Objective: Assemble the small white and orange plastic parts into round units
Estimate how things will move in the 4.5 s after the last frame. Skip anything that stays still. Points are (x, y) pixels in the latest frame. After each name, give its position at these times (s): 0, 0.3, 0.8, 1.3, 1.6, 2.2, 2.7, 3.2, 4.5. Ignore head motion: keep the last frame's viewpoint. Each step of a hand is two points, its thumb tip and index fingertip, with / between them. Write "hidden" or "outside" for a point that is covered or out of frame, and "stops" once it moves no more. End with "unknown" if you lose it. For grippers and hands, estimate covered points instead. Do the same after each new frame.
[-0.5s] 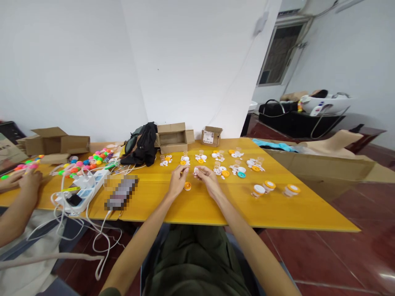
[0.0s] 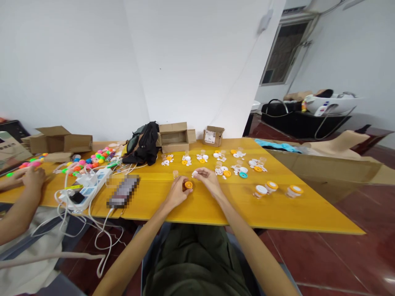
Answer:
left hand: (191, 190)/(190, 183) (192, 185)/(192, 181) (195, 184)/(194, 180) stops
right hand: (192, 174)/(194, 173) (190, 178)/(191, 179) (192, 177)/(190, 179) (192, 177)/(189, 179) (191, 177)/(189, 179) (191, 177)/(187, 179) (191, 177)/(188, 180) stops

